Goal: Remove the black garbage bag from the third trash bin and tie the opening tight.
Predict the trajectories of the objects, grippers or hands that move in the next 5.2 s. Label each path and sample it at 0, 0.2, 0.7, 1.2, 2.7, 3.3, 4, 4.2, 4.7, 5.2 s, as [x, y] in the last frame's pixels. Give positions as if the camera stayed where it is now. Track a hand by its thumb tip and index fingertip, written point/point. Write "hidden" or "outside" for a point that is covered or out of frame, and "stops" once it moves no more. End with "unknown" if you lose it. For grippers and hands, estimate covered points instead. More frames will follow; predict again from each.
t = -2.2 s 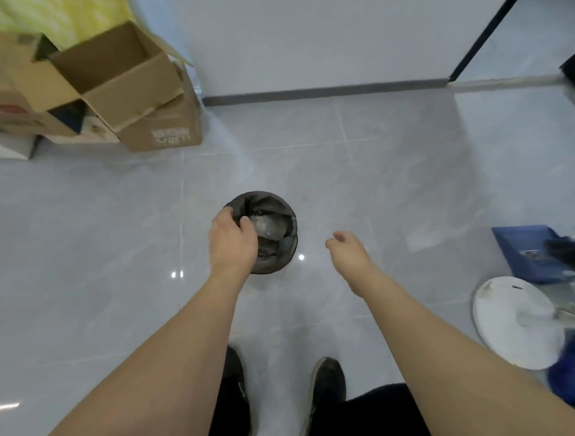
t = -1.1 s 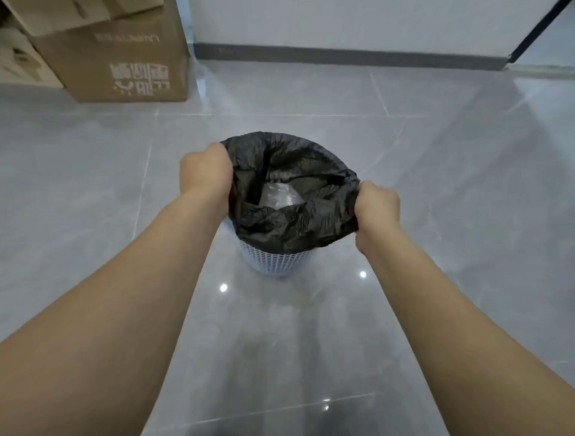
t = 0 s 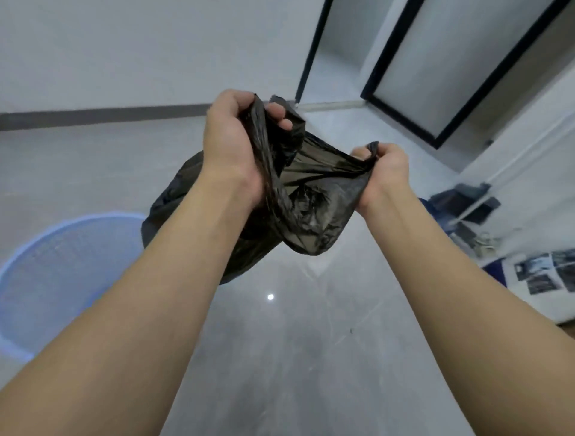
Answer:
black garbage bag: [283, 193] [350, 222] [358, 290] [388, 299] [349, 318] [361, 282] [323, 359] [333, 345] [327, 278] [337, 282]
left hand: [259, 100]/[273, 113] [325, 147]/[343, 164] [332, 240]/[309, 224] [353, 263]/[344, 262] [344, 268]/[341, 265] [347, 251]/[343, 252] [257, 327]/[249, 325] [264, 298]/[254, 298] [269, 311]/[262, 308] [285, 299]/[289, 282]
right hand: [365, 150]/[372, 158] [419, 188]/[426, 195] [456, 245]/[461, 249] [482, 248]/[488, 252] [403, 313]/[394, 309] [403, 248]/[392, 239] [375, 403]/[400, 409] [391, 332]/[406, 338] [365, 320]/[370, 324] [384, 300]/[383, 308]

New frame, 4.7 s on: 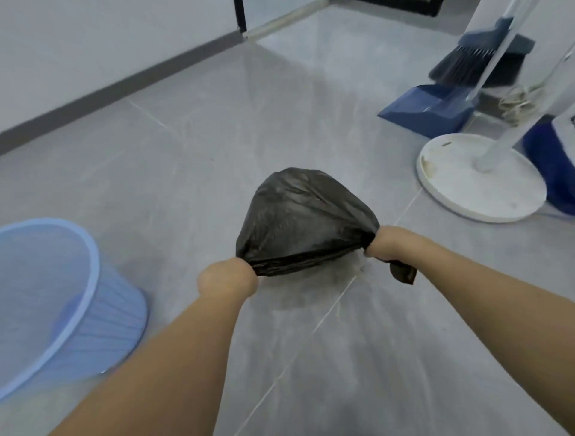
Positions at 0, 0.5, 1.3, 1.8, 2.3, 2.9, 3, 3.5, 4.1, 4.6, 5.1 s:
black garbage bag: [304, 218] [306, 220] [340, 260] [320, 255] [324, 274] [323, 274] [323, 271] [300, 284] [316, 290] [317, 297] [308, 274]
left hand: [240, 279]/[236, 278] [252, 260]/[255, 239] [301, 328]/[294, 335] [259, 302]/[254, 310] [285, 312]/[270, 292] [275, 328]/[276, 332] [281, 310]/[279, 319] [254, 263]/[252, 280] [267, 257]/[277, 272] [294, 242]/[287, 244] [281, 254]/[292, 252]
right hand: [368, 253]/[376, 256] [373, 222]/[376, 233] [337, 231]/[332, 226] [292, 254]/[285, 247] [292, 261]/[296, 268] [299, 265]/[298, 265] [298, 262]/[288, 256] [287, 310]/[288, 314] [323, 245]/[307, 237] [316, 246]/[307, 240] [322, 264]/[319, 273]

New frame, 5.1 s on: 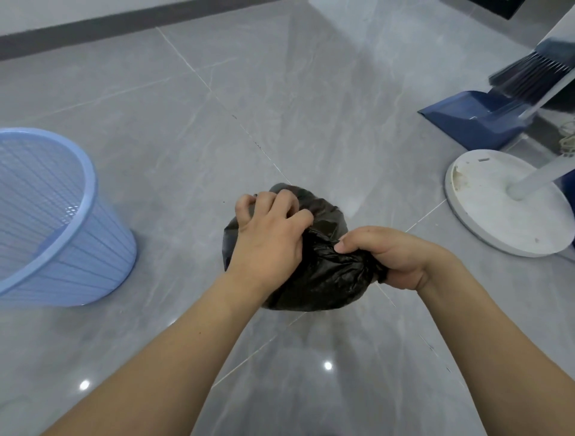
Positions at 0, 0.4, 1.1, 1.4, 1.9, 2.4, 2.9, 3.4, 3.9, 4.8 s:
black garbage bag: [313, 259] [309, 275] [317, 259] [314, 267] [300, 268] [312, 264] [304, 274] [302, 293] [309, 286] [314, 282]
left hand: [288, 230]/[300, 232] [282, 231]/[302, 237] [304, 261]/[307, 257] [308, 215]/[302, 236] [269, 234]/[260, 250] [298, 282]/[284, 293] [280, 239]/[270, 252] [264, 218]/[275, 224] [271, 226]/[278, 232] [299, 245]/[286, 230]
right hand: [332, 252]/[325, 261] [324, 241]/[320, 236] [330, 220]/[316, 232] [333, 217]/[321, 232] [331, 255]/[361, 264] [336, 208]/[340, 221] [311, 242]/[307, 257] [293, 244]/[301, 247] [317, 238]/[303, 222] [315, 231]/[311, 234]

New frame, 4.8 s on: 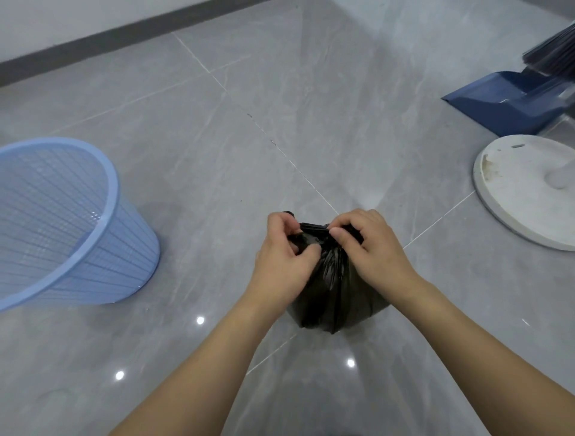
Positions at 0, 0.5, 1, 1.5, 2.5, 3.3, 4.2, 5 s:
black garbage bag: [332, 280] [333, 267] [330, 268] [322, 275] [330, 286] [338, 286] [329, 273] [338, 242]
left hand: [317, 244]/[303, 228] [313, 237]/[310, 217] [311, 236]/[308, 243] [306, 239]/[309, 240] [312, 243]/[313, 245] [327, 262]/[331, 257] [310, 237]/[319, 235] [311, 225]/[314, 236]
right hand: [333, 228]/[329, 232] [333, 221]/[337, 207] [331, 225]/[319, 224] [324, 247]/[327, 258] [340, 258]/[337, 266] [351, 248]/[340, 238] [347, 228]/[337, 213] [360, 206]/[361, 218]

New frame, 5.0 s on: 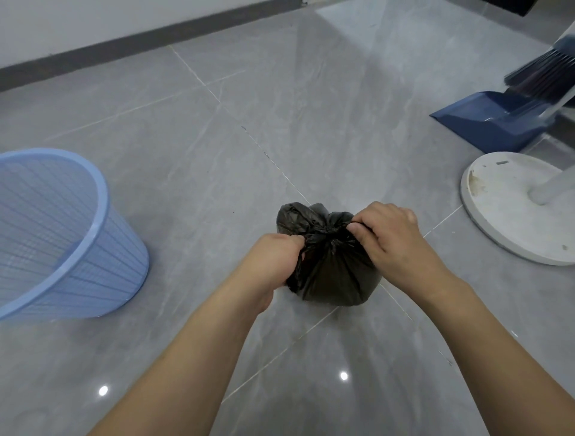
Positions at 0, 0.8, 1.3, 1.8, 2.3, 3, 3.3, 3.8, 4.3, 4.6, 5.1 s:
black garbage bag: [328, 256] [321, 266] [329, 261] [328, 282] [345, 285] [375, 296] [402, 288] hidden hidden hidden hidden
left hand: [302, 240]/[305, 250] [265, 247]/[265, 267] [293, 220]/[288, 209] [311, 228]/[316, 236] [323, 228]/[319, 238] [352, 268]/[357, 269] [397, 246]/[387, 260] unknown
right hand: [349, 221]/[351, 232] [364, 241]/[385, 261] [391, 252]/[391, 246] [363, 302]/[369, 293] [392, 322]/[402, 319] [429, 292]/[416, 286] [469, 281]/[449, 270] unknown

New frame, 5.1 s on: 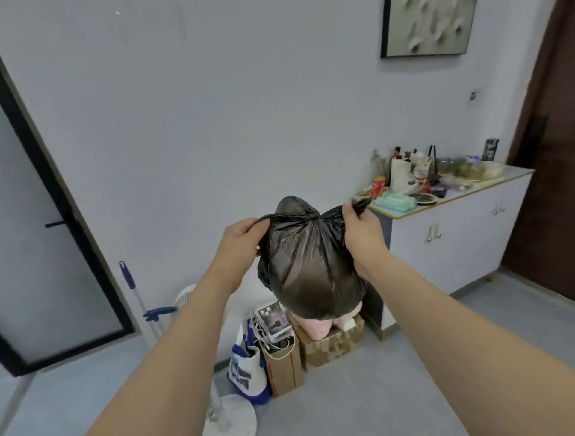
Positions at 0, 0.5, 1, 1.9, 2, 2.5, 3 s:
black garbage bag: [311, 261] [568, 229] outside outside outside outside outside
left hand: [268, 223]/[279, 227] [517, 187]/[529, 197] outside outside outside outside outside
right hand: [347, 202]/[338, 214] outside outside outside outside outside outside

